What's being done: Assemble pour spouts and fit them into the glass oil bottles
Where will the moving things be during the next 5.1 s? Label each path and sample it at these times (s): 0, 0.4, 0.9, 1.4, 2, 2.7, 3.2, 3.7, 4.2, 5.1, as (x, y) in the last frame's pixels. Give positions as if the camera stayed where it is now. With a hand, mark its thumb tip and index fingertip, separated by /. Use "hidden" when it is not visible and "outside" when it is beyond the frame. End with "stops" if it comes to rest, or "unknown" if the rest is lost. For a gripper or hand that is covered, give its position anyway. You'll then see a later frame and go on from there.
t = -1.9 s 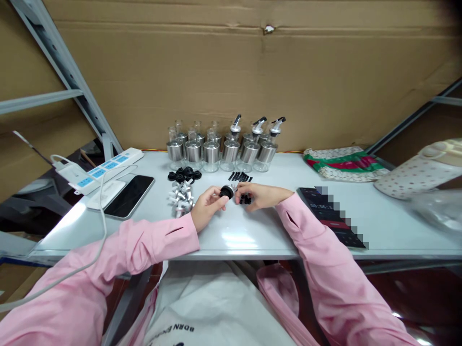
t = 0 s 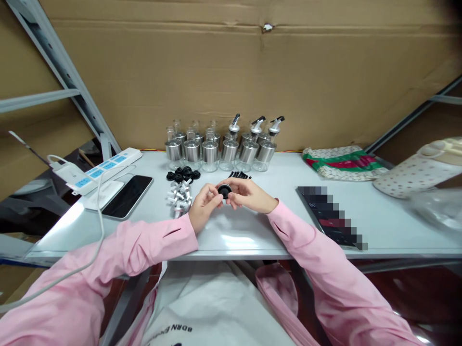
silver pour spout with black stopper base: (224, 191) (224, 193) (223, 199) (223, 195) (219, 189) (214, 188) (218, 192) (221, 197) stops
black spout lever: hidden hidden hidden hidden hidden (248, 180) (251, 183) (233, 182) (231, 187) (229, 191)
left hand: (225, 195)/(216, 199) (228, 197)/(218, 191) (224, 207)/(215, 198) (225, 202)/(214, 194) (224, 201)/(220, 186) (221, 194)/(218, 188) (226, 199)/(223, 193) (228, 206)/(221, 187) (226, 210)/(223, 182) (222, 210)/(224, 181)
right hand: (227, 199)/(218, 190) (228, 199)/(224, 191) (227, 206)/(230, 200) (228, 203)/(226, 196) (224, 198)/(226, 192) (255, 173)/(252, 173) (253, 180)/(253, 181) (231, 180)/(231, 178) (227, 184)/(228, 187) (227, 187)/(227, 186)

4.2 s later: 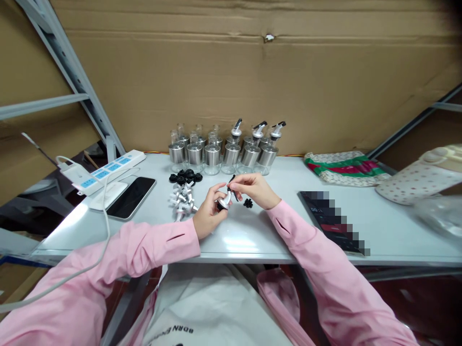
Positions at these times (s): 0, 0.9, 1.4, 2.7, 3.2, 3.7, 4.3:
silver pour spout with black stopper base: (224, 201) (222, 202) (223, 201) (223, 201) (224, 204) (223, 203) (231, 186)
black spout lever: (233, 190) (231, 194) (231, 194) (231, 195) (230, 198) (228, 193) (244, 178)
left hand: (228, 213)/(225, 185) (224, 213)/(226, 184) (224, 213)/(228, 186) (222, 212)/(229, 189) (223, 216)/(230, 194) (225, 216)/(219, 187) (225, 212)/(219, 192)
right hand: (229, 187)/(230, 190) (229, 190)/(229, 189) (229, 191)/(230, 188) (234, 202)/(233, 191) (233, 206)/(236, 195) (233, 205)/(223, 196) (241, 187)/(241, 182)

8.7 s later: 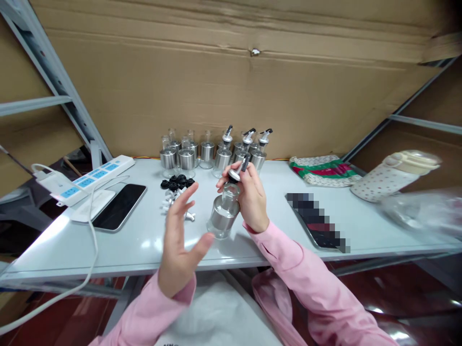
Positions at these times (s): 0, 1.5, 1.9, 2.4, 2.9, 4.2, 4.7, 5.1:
silver pour spout with black stopper base: (236, 173) (236, 192) (234, 195) (231, 197) (222, 182) (206, 139) stops
black spout lever: (245, 162) (248, 182) (246, 186) (241, 188) (228, 173) (206, 131) stops
glass oil bottle with steel sleeve: (224, 212) (227, 219) (227, 221) (226, 221) (220, 210) (205, 163) stops
silver pour spout body: hidden hidden hidden hidden hidden (189, 217) (204, 201) (217, 202)
left hand: (213, 228)/(194, 193) (236, 236)/(224, 210) (235, 236)/(224, 216) (235, 237)/(225, 215) (230, 228)/(212, 195) (237, 249)/(236, 225) (215, 218)/(218, 213) (212, 216)/(221, 206)
right hand: (240, 169)/(233, 170) (241, 190)/(238, 187) (239, 194)/(239, 192) (237, 197)/(237, 195) (226, 189)/(227, 184) (195, 211)/(196, 207) (208, 206)/(207, 202) (218, 201)/(216, 198)

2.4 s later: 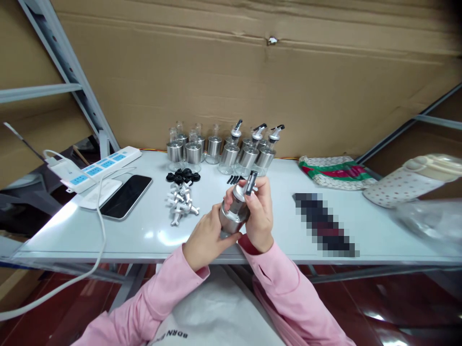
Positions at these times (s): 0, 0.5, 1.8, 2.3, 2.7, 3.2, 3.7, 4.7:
silver pour spout with black stopper base: (240, 191) (231, 176) (215, 132) stops
black spout lever: (251, 183) (238, 166) (216, 124) stops
glass oil bottle with steel sleeve: (232, 216) (226, 205) (213, 157) stops
silver pour spout body: hidden hidden (194, 210) (209, 196) (223, 197) (221, 195) (223, 199) (224, 199)
left hand: (239, 233)/(230, 210) (234, 224)/(218, 190) (241, 245)/(240, 222) (221, 213)/(224, 208) (217, 211)/(226, 201) (218, 209)/(225, 201) (219, 213)/(225, 204) (221, 214)/(225, 203)
right hand: (246, 193)/(245, 191) (235, 183)/(235, 179) (200, 205)/(201, 201) (214, 200)/(213, 196) (225, 196)/(222, 193) (237, 193)/(236, 193) (243, 200)/(243, 199) (242, 199)/(243, 196)

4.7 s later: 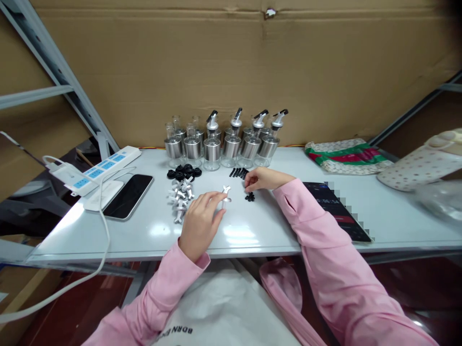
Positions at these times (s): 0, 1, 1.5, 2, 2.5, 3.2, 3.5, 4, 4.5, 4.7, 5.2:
silver pour spout body: (226, 193) (227, 191) (229, 189) (231, 191) (231, 191) (215, 171) (219, 171) (228, 172) (238, 173) (238, 175) (244, 167)
small black spout cap: (245, 185) (233, 180) (235, 182) (236, 184) (236, 184) (217, 170) (222, 171) (232, 172) (243, 174) (244, 176) (259, 165)
black round stopper: (197, 173) (197, 173) (197, 173) (197, 173) (197, 173) (197, 173) (197, 173) (201, 175) (221, 183) (222, 184) (226, 187)
left hand: (223, 209)/(228, 198) (223, 205)/(230, 192) (223, 206)/(231, 190) (226, 208)/(233, 190) (226, 208)/(233, 190) (180, 188)/(183, 181) (187, 190)/(190, 184) (190, 193)/(189, 181) (222, 190)/(220, 184) (225, 189)/(225, 185) (226, 185)/(225, 181)
right hand: (246, 192)/(247, 189) (236, 186)/(236, 182) (238, 182)/(223, 181) (238, 183)/(226, 187) (238, 183)/(227, 185) (208, 173)/(208, 175) (203, 167)/(198, 167) (206, 168)/(203, 172) (227, 179)/(228, 182) (226, 180)/(227, 183) (247, 154)/(238, 163)

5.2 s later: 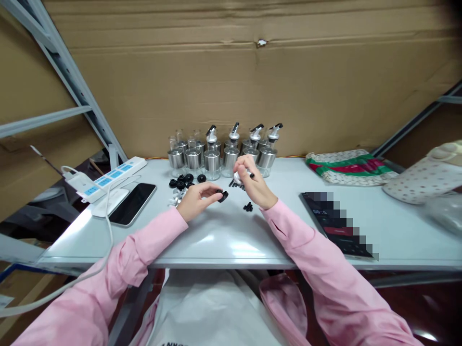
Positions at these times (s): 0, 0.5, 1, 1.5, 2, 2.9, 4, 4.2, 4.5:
silver pour spout body: (238, 178) (238, 188) (232, 190) (228, 188) (228, 188) (235, 186) (222, 185) (222, 184) (218, 185)
small black spout cap: (252, 176) (250, 181) (248, 187) hidden hidden hidden hidden hidden hidden
black round stopper: (223, 196) (221, 192) (220, 196) (219, 190) (219, 192) (226, 189) (213, 189) stops
left hand: (223, 195)/(223, 191) (220, 189)/(222, 191) (220, 190)/(224, 197) (220, 189)/(209, 196) (220, 190)/(208, 196) (215, 184)/(222, 192) (217, 190)/(218, 182) (219, 192)/(218, 184) (219, 193)/(212, 188)
right hand: (240, 166)/(234, 174) (250, 171)/(234, 183) (232, 178)/(228, 185) (226, 176)/(230, 186) (214, 203)/(226, 183) (225, 196)/(226, 185) (217, 193)/(211, 183) (217, 192)/(211, 181) (221, 191)/(217, 184)

